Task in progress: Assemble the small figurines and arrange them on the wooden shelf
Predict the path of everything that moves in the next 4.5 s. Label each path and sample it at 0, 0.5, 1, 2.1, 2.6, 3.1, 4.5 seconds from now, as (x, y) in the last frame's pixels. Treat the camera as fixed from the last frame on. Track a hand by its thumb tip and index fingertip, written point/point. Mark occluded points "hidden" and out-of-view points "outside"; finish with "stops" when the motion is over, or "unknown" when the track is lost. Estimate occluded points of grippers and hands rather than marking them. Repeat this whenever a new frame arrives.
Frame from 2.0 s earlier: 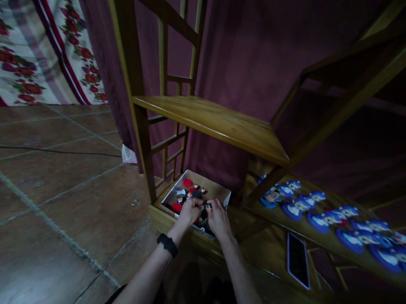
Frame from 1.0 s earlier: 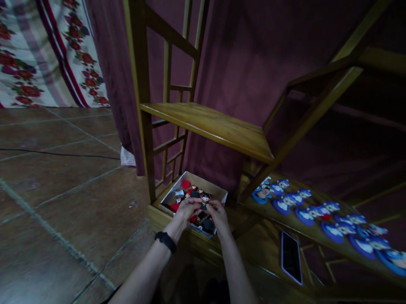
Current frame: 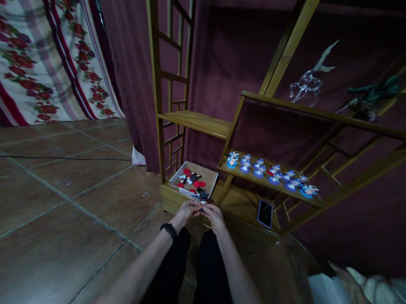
left hand: (204, 207)/(202, 206) (201, 212)/(200, 211) (200, 211)/(200, 209) (199, 212)/(197, 208) (196, 209)/(196, 204) (198, 211)/(197, 208) (201, 215)/(207, 212)
right hand: (204, 207)/(204, 207) (200, 212)/(203, 212) (201, 209)/(202, 211) (199, 214)/(202, 206) (201, 211)/(202, 205) (202, 209)/(202, 207) (201, 213)/(202, 201)

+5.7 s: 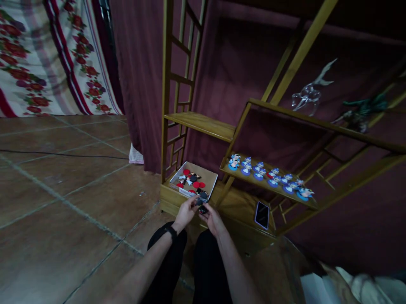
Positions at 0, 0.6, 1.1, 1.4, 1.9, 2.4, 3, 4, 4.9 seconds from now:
dark round figurine base: (199, 203) (199, 210) (201, 211) (201, 212) hidden hidden hidden hidden (198, 207)
left hand: (199, 207)/(200, 197) (200, 208)/(199, 206) (202, 209)/(201, 207) (203, 209)/(202, 207) (202, 211)/(201, 208) (202, 212)/(201, 208) (201, 212)/(200, 208) (198, 210)/(196, 207) (199, 210)/(197, 205)
right hand: (207, 205)/(203, 204) (204, 208)/(203, 206) (203, 208)/(204, 209) (204, 208)/(205, 209) (203, 209)/(203, 209) (203, 208)/(205, 202) (203, 207)/(205, 205) (198, 210)/(201, 209) (199, 208)/(202, 203)

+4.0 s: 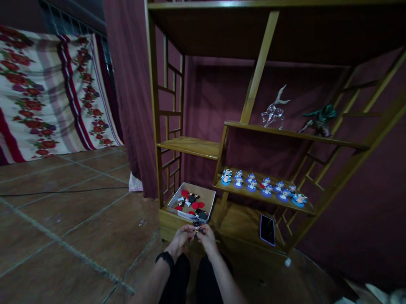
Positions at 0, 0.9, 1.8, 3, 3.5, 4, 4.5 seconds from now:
black-haired doll figurine: (197, 225) (196, 224) (199, 225) (198, 226) (200, 228) (203, 232) (203, 234)
right hand: (196, 233)/(199, 231) (197, 230)/(200, 224) (201, 231)/(203, 225) (201, 233)/(202, 226) (201, 234)/(201, 224) (205, 227)/(203, 224) (204, 229)/(203, 225)

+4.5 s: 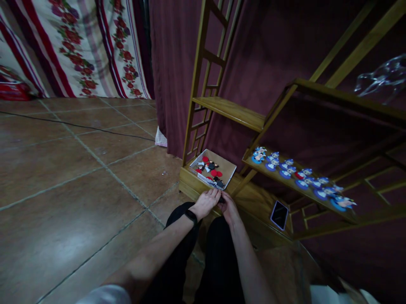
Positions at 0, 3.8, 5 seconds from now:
black-haired doll figurine: (221, 199) (230, 149) (225, 196)
left hand: (216, 199)/(222, 192) (231, 159)/(228, 146) (219, 200)/(224, 194)
right hand: (222, 195)/(221, 191) (220, 216)/(215, 215) (223, 202)/(223, 194)

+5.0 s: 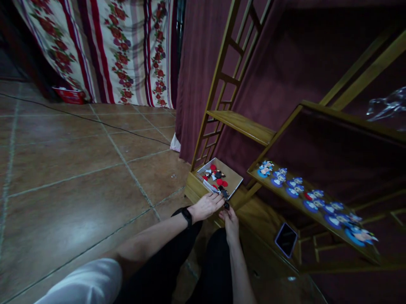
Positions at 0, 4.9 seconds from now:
black-haired doll figurine: (226, 205) (266, 123)
left hand: (220, 207)/(226, 202) (275, 133)/(274, 122)

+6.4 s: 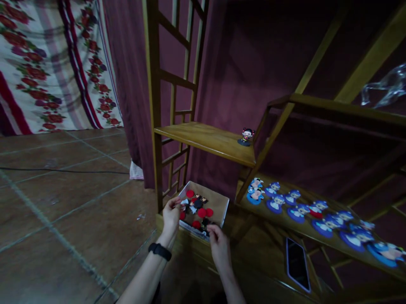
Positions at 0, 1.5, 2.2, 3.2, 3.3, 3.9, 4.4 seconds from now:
red round figurine base: (201, 213) (196, 205) (182, 202) (181, 200) (181, 200) (185, 202) (181, 200)
small white doll figurine: (193, 209) hidden (192, 207) (195, 198) (196, 198) (206, 201) (202, 200)
left hand: (182, 203)/(180, 198) (195, 201)/(193, 202) (181, 198)/(181, 199) (178, 198)/(182, 199) (179, 198)/(183, 199) (182, 199)/(186, 200) (179, 199)/(183, 199)
right hand: (212, 233)/(207, 228) (199, 207)/(199, 206) (197, 210)/(194, 206) (197, 202)/(196, 199) (198, 201)/(198, 198) (206, 202)/(207, 202) (202, 203)/(202, 201)

